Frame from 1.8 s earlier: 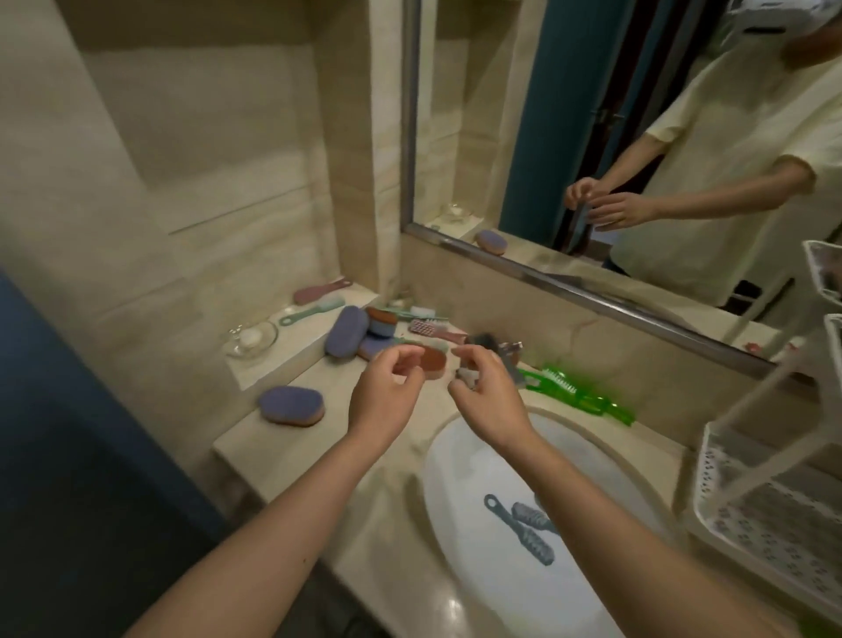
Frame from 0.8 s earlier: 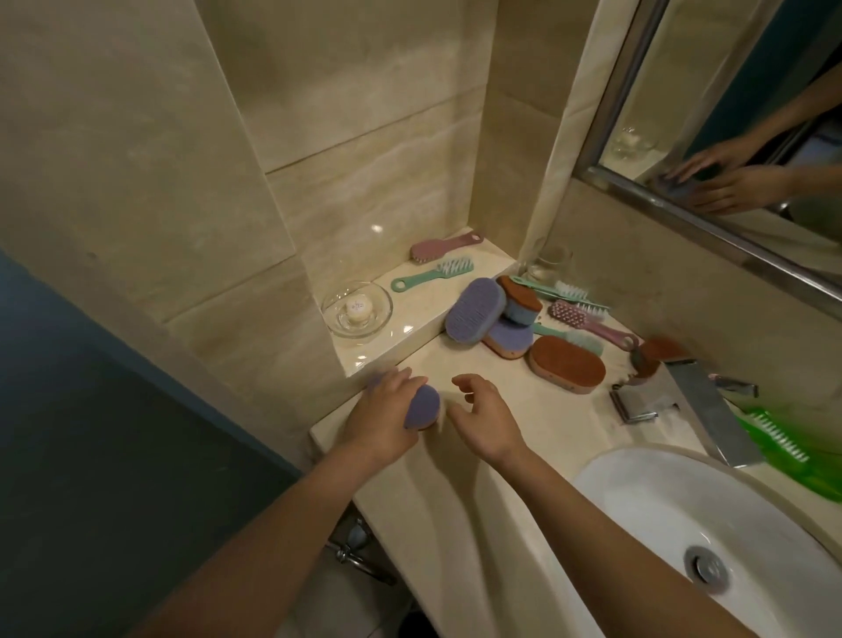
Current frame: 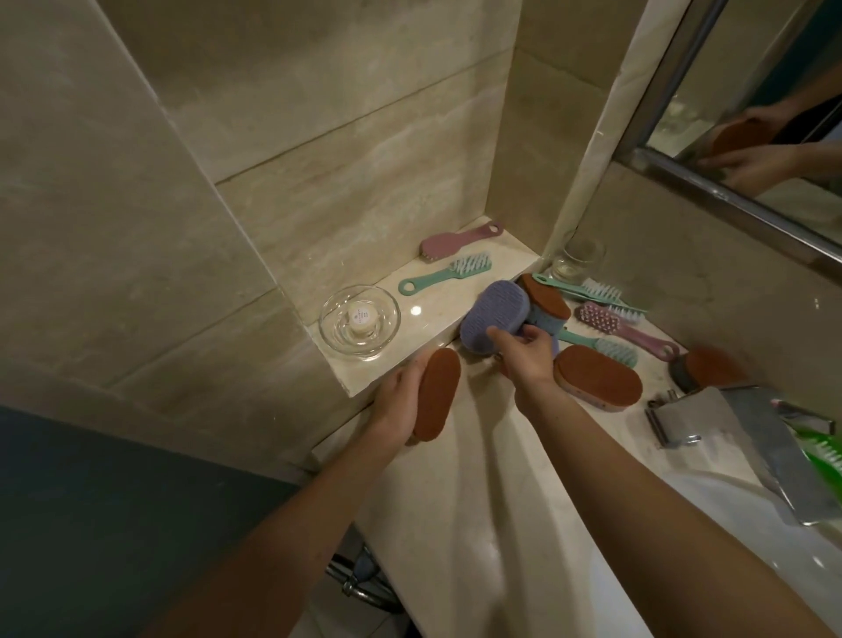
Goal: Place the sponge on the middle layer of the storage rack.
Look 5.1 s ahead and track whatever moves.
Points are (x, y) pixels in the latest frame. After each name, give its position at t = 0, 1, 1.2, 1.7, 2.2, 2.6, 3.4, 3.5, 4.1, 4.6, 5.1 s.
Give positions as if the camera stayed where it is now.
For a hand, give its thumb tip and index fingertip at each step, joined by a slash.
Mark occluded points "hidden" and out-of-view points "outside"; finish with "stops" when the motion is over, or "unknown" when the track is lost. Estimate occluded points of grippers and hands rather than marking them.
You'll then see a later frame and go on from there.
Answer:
pink oval sponge with brown and purple faces: (433, 393) (534, 407) (624, 441) outside outside hidden hidden hidden hidden hidden hidden
blue oval sponge with brown and purple faces: (495, 317) (598, 430) (707, 486) outside hidden hidden hidden hidden hidden hidden hidden
left hand: (425, 343)/(430, 358) (517, 380)/(547, 397) (638, 401)/(645, 422) outside unknown
right hand: (490, 328)/(511, 326) (598, 426)/(594, 411) (712, 484)/(712, 447) outside unknown

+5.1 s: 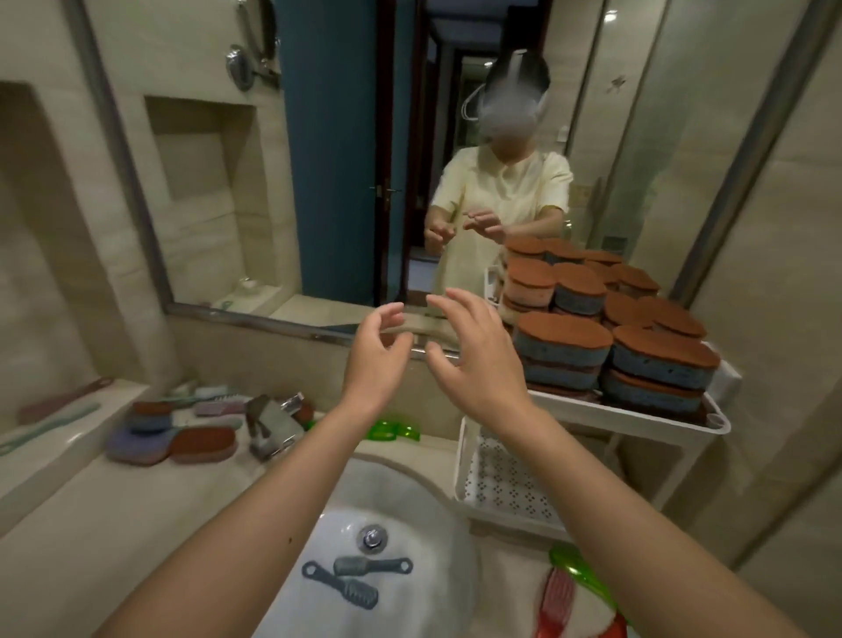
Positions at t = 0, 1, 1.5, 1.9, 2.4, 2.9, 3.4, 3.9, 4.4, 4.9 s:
blue oval sponge with brown top: (150, 416) (150, 416) (150, 416) (143, 422) (153, 436) (188, 404) (304, 357) (414, 305) (564, 268) (629, 252)
pink oval sponge with brown and purple faces: (203, 443) (203, 443) (203, 443) (188, 456) (192, 435) (201, 399) (326, 363) (455, 319) (637, 290) (692, 260)
left hand: (408, 333)/(405, 304) (119, 432)/(123, 421) (136, 431)/(126, 419) (144, 414)/(111, 419) (119, 428)/(123, 426) (157, 398)/(167, 392) (295, 350)/(283, 335) (422, 302)/(400, 280) (597, 295)/(555, 233) (670, 263)/(635, 226)
right hand: (430, 343)/(430, 298) (154, 433)/(162, 408) (162, 446)/(182, 417) (178, 460)/(191, 425) (168, 424)/(196, 432) (194, 380)/(199, 375) (327, 342)/(318, 345) (465, 306)/(446, 307) (656, 285)/(618, 292) (697, 254)/(716, 240)

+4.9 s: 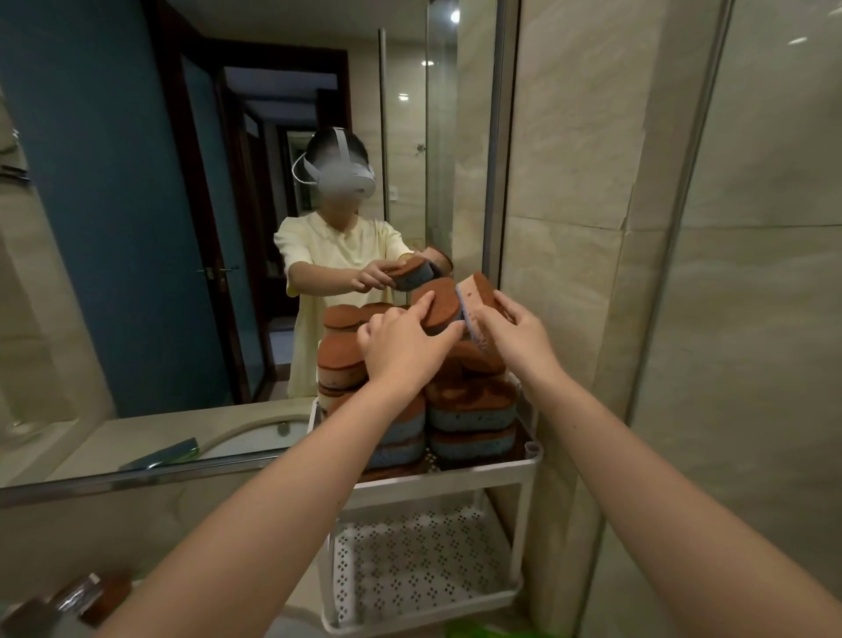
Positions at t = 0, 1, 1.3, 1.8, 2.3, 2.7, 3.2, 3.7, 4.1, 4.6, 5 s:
blue oval sponge with brown top: (438, 305) (441, 345) (441, 345) (443, 345) stops
pink oval sponge with brown and purple faces: (479, 309) (477, 339) (474, 341) (475, 333) (489, 340) stops
blue oval sponge with brown top: (108, 595) (108, 595) (108, 595) (108, 595) (108, 595) (108, 595) (108, 595) (108, 595) (108, 595) (97, 604) (108, 619)
left hand: (461, 316)/(429, 285) (460, 352)/(427, 336) (460, 353)/(429, 333) (436, 333)/(430, 314) (288, 391)/(289, 367) (109, 494)/(116, 466) outside outside outside outside outside
right hand: (479, 304)/(495, 287) (469, 329)/(485, 321) (486, 334)/(481, 323) (474, 326)/(470, 306) (321, 371)/(307, 338) (140, 467)/(119, 440) outside outside outside (7, 595)/(44, 582) (51, 614)/(69, 601)

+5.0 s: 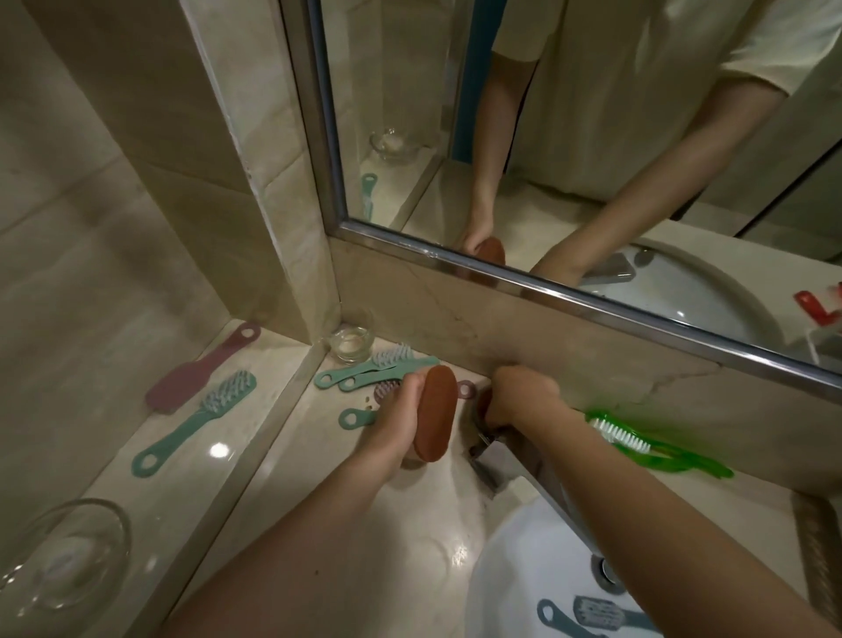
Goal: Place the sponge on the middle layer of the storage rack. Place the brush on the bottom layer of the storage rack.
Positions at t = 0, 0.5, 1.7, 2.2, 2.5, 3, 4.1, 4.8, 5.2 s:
pink oval sponge with brown and purple faces: (433, 413) (422, 410) outside hidden hidden hidden hidden hidden hidden
blue oval sponge with brown top: (489, 405) (474, 374) outside hidden hidden hidden hidden hidden hidden
left hand: (419, 373)/(442, 378) (409, 357)/(422, 381) unknown
right hand: (496, 414)/(501, 402) (455, 392)/(480, 366) outside unknown

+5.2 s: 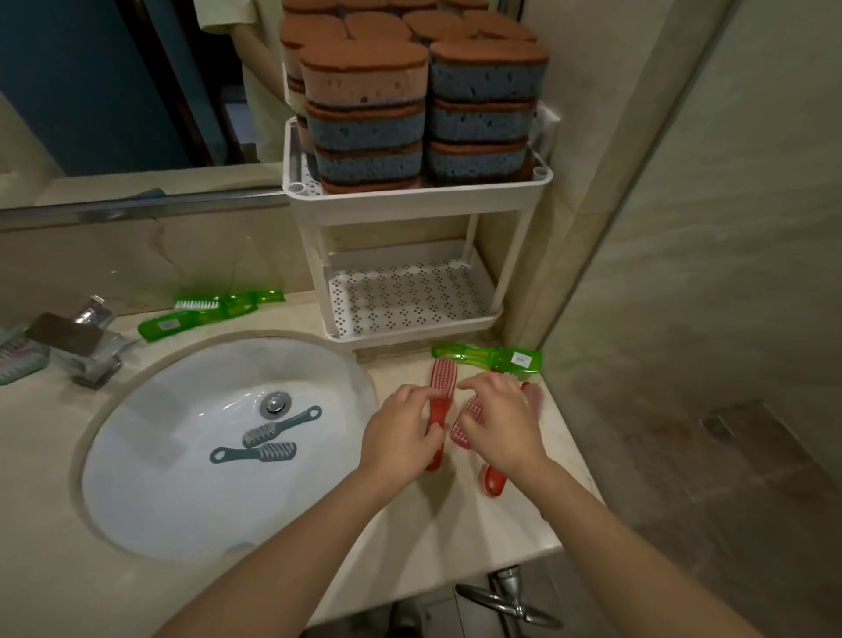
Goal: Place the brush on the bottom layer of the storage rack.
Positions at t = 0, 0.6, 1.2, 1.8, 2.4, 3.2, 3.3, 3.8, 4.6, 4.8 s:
red scrub brush: (439, 408) (440, 405) (426, 404) (415, 429) (384, 355) (367, 298) (363, 298) (357, 301) (347, 302) (347, 302)
red scrub brush: (468, 422) (474, 411) (474, 399) (468, 359) (446, 380) (408, 287) (403, 287) (394, 291) (372, 294) (372, 294)
left hand: (438, 421)/(443, 390) (457, 436)/(428, 408) (438, 443)/(419, 421) (425, 448)/(416, 445) (398, 358)/(392, 367) (376, 295)/(371, 288) (376, 303)/(359, 290) (391, 321)/(368, 303) (386, 329)/(391, 303) (421, 357)/(425, 332)
right hand: (468, 413)/(458, 384) (476, 433)/(461, 399) (464, 434)/(462, 398) (452, 345)/(461, 335) (442, 370)/(432, 359) (415, 291)/(407, 295) (405, 292)/(399, 294) (398, 322)/(394, 318) (430, 303)/(418, 292) (463, 340)/(452, 330)

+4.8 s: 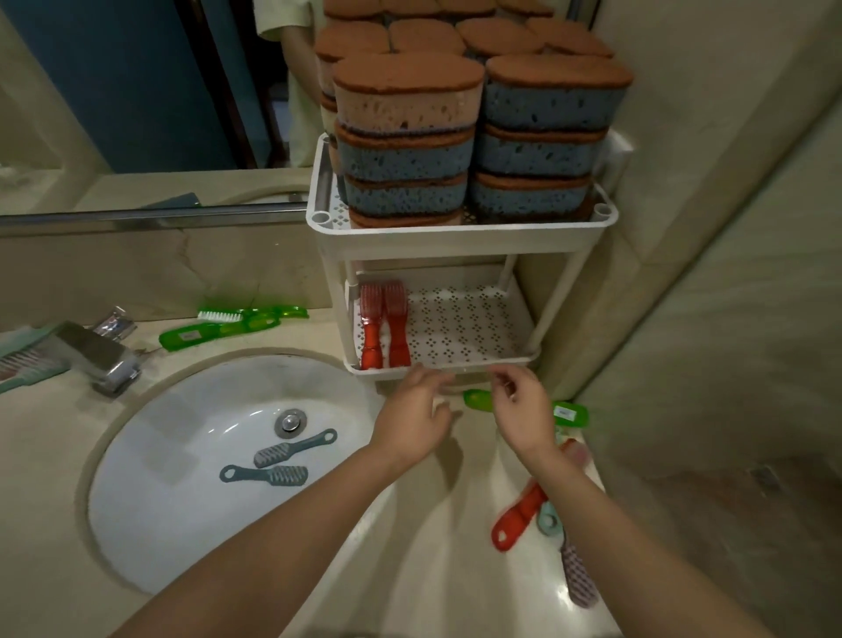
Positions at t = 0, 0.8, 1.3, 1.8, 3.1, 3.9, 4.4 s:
red scrub brush: (533, 501) (547, 496) (549, 493) (494, 438) (424, 425) (436, 334) (422, 328)
translucent green scrub brush: (547, 410) (547, 410) (547, 410) (545, 413) (397, 441) (388, 352) (392, 349)
left hand: (448, 403)/(455, 373) (533, 526)/(535, 477) (529, 501)/(527, 499) (480, 457)/(492, 452) (426, 405)/(436, 427) (393, 356)/(417, 330) (399, 358)/(416, 331)
right hand: (497, 384)/(485, 372) (575, 509)/(570, 503) (587, 492)/(590, 462) (559, 439)/(561, 398) (452, 412)/(440, 423) (437, 345)/(434, 356) (424, 334)/(421, 346)

